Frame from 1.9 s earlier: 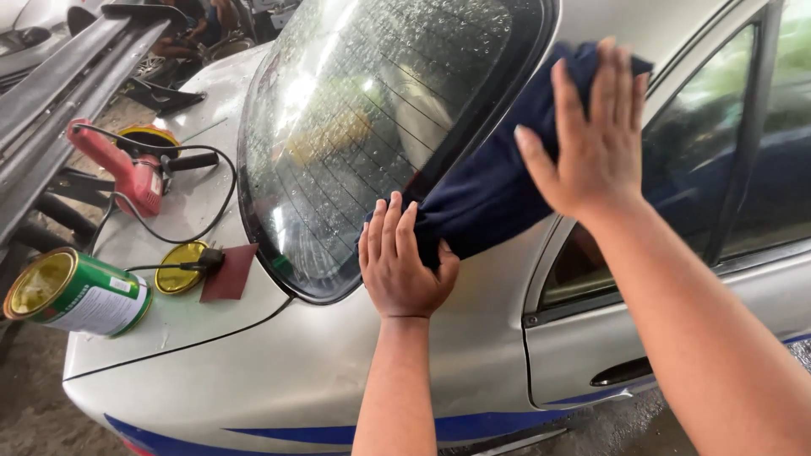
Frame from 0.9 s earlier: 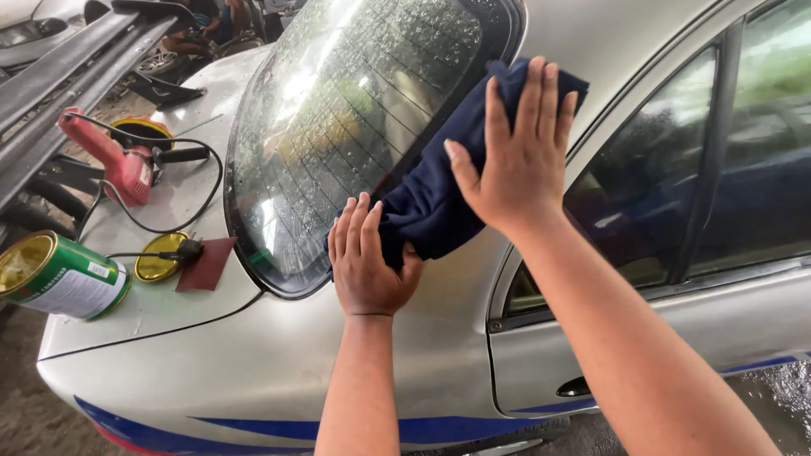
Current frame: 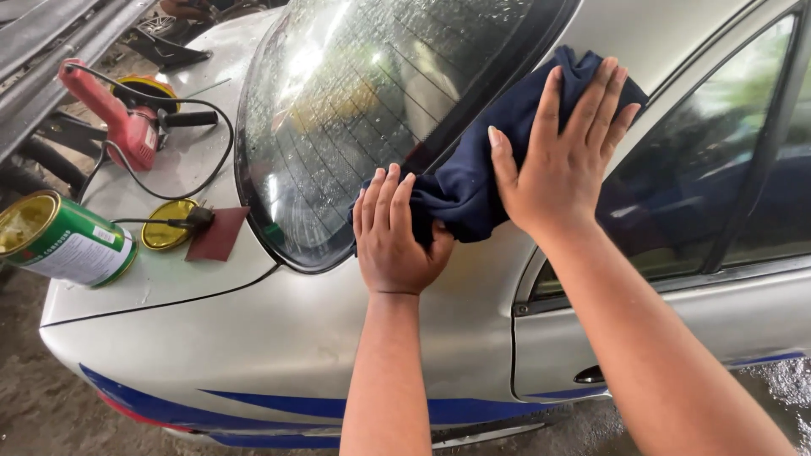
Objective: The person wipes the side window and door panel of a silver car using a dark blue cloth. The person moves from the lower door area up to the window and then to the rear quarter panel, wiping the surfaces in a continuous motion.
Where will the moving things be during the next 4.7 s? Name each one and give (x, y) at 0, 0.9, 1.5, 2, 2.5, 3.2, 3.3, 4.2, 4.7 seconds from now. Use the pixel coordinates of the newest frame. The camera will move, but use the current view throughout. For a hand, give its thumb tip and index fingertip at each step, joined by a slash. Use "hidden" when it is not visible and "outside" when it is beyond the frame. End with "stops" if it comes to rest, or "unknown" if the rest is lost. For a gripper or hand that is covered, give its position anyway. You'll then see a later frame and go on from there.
dark blue cloth: (479, 172) (507, 175) (457, 202) (490, 153) (457, 212) (453, 195) (464, 193) (453, 237) (449, 260)
left hand: (434, 221)/(412, 177) (433, 219)/(413, 177) (432, 225)/(417, 175) (429, 224)/(414, 179) (432, 224)/(416, 182) (435, 224)/(414, 184) (434, 224)/(415, 184) (437, 253)/(401, 203) (431, 279)/(401, 229)
right hand: (495, 130)/(558, 67) (539, 128)/(608, 67) (455, 214)/(469, 159) (499, 108)/(569, 38) (460, 231)/(476, 170) (455, 202)/(472, 136) (471, 198)/(493, 120) (456, 240)/(481, 188) (456, 269)/(471, 217)

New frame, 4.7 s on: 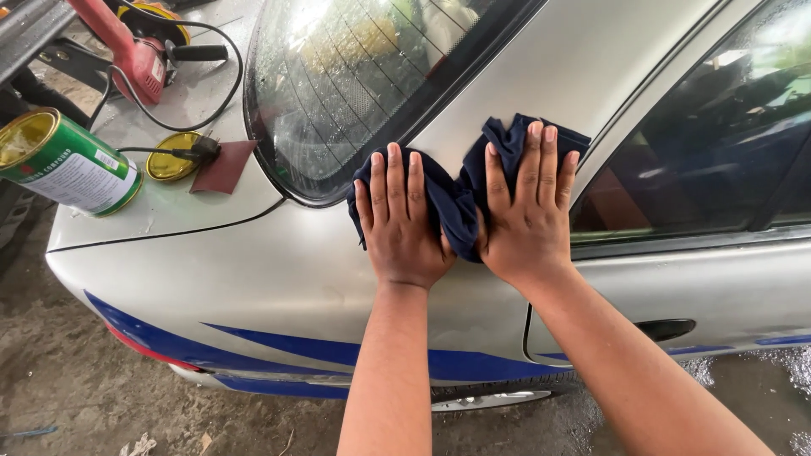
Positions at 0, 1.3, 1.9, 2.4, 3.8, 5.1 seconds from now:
dark blue cloth: (464, 191) (492, 233) (428, 222) (457, 155) (505, 199) (455, 164)
left hand: (443, 212)/(413, 154) (449, 254)/(421, 205) (432, 250)/(380, 209) (436, 242)/(382, 207) (433, 251)/(389, 209) (435, 250)/(389, 209)
right hand: (471, 202)/(491, 142) (533, 190)/(591, 137) (443, 222)/(435, 171) (461, 83)/(498, 12) (542, 154)/(571, 91) (440, 113)/(476, 79)

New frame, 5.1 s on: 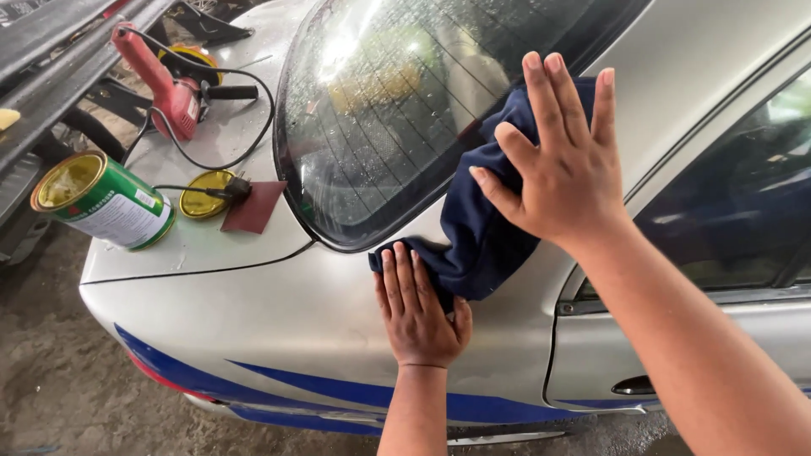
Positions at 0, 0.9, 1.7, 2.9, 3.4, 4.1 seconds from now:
dark blue cloth: (482, 215) (502, 284) (512, 289) (516, 271) (507, 295) (520, 274)
left hand: (460, 295)/(415, 254) (463, 298)/(416, 255) (468, 299)/(419, 254) (476, 297)/(424, 254) (477, 303)/(425, 256) (511, 287)/(450, 240)
right hand: (470, 170)/(505, 139) (535, 279)/(581, 247) (532, 277)/(593, 242) (553, 251)/(609, 206) (529, 296)/(582, 253) (539, 248)/(610, 207)

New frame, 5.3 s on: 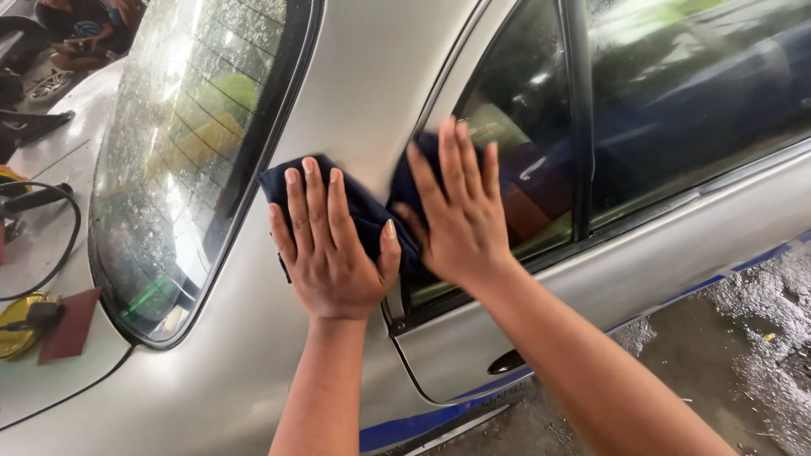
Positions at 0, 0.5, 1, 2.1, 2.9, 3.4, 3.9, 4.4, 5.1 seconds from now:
dark blue cloth: (385, 213) (386, 215) (393, 212) (435, 118) (476, 80) (487, 75) (521, 8) outside outside
left hand: (387, 224)/(335, 173) (386, 227)/(338, 176) (395, 229)/(345, 175) (439, 130)/(405, 45) (470, 90)/outside (483, 83)/outside (522, 6)/outside outside outside
right hand: (399, 199)/(415, 138) (399, 204)/(413, 144) (395, 192)/(424, 122) (439, 88)/outside (485, 42)/outside (499, 45)/outside (541, 12)/outside outside outside

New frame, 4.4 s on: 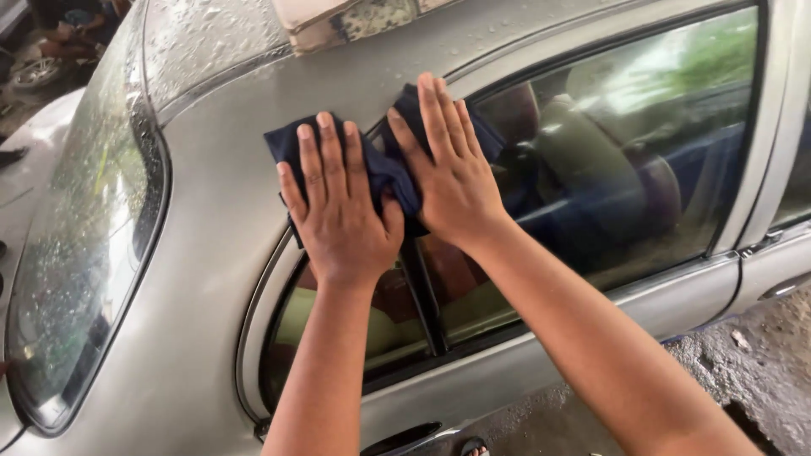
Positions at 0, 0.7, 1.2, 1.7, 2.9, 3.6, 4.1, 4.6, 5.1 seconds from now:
dark blue cloth: (387, 171) (469, 134) (626, 45) (598, 61) (714, 34) (634, 59) (575, 62) (639, 31) (563, 71)
left hand: (384, 186)/(347, 124) (436, 138)/(380, 76) (614, 55)/outside (587, 64)/outside (698, 38)/outside (611, 55)/outside (555, 65)/(512, 5) (596, 49)/outside (502, 103)/(452, 51)
right hand: (417, 164)/(395, 103) (507, 73)/(543, 18) (641, 25)/outside (611, 51)/outside (718, 24)/outside (677, 2)/outside (602, 9)/outside outside outside

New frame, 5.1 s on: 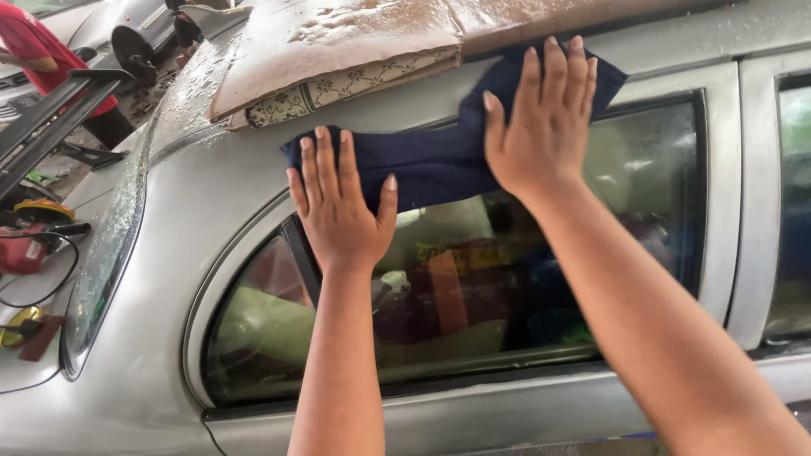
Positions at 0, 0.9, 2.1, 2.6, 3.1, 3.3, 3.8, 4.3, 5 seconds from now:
dark blue cloth: (446, 157) (390, 187) (372, 191) (281, 220) (236, 222) (214, 219) (179, 223) (159, 239) (175, 247)
left hand: (389, 179)/(343, 134) (379, 197)/(330, 150) (360, 207)/(319, 150) (256, 233)/(212, 185) (233, 241)/(195, 188) (204, 224)/(170, 184) (172, 240)/(144, 203) (159, 273)/(138, 226) (160, 274)/(131, 235)
right hand: (486, 96)/(533, 49) (413, 187)/(412, 123) (374, 168)/(398, 101) (287, 194)/(317, 133) (228, 214)/(255, 155) (204, 204)/(238, 153) (166, 214)/(176, 162) (163, 219)/(148, 176) (154, 213)/(181, 159)

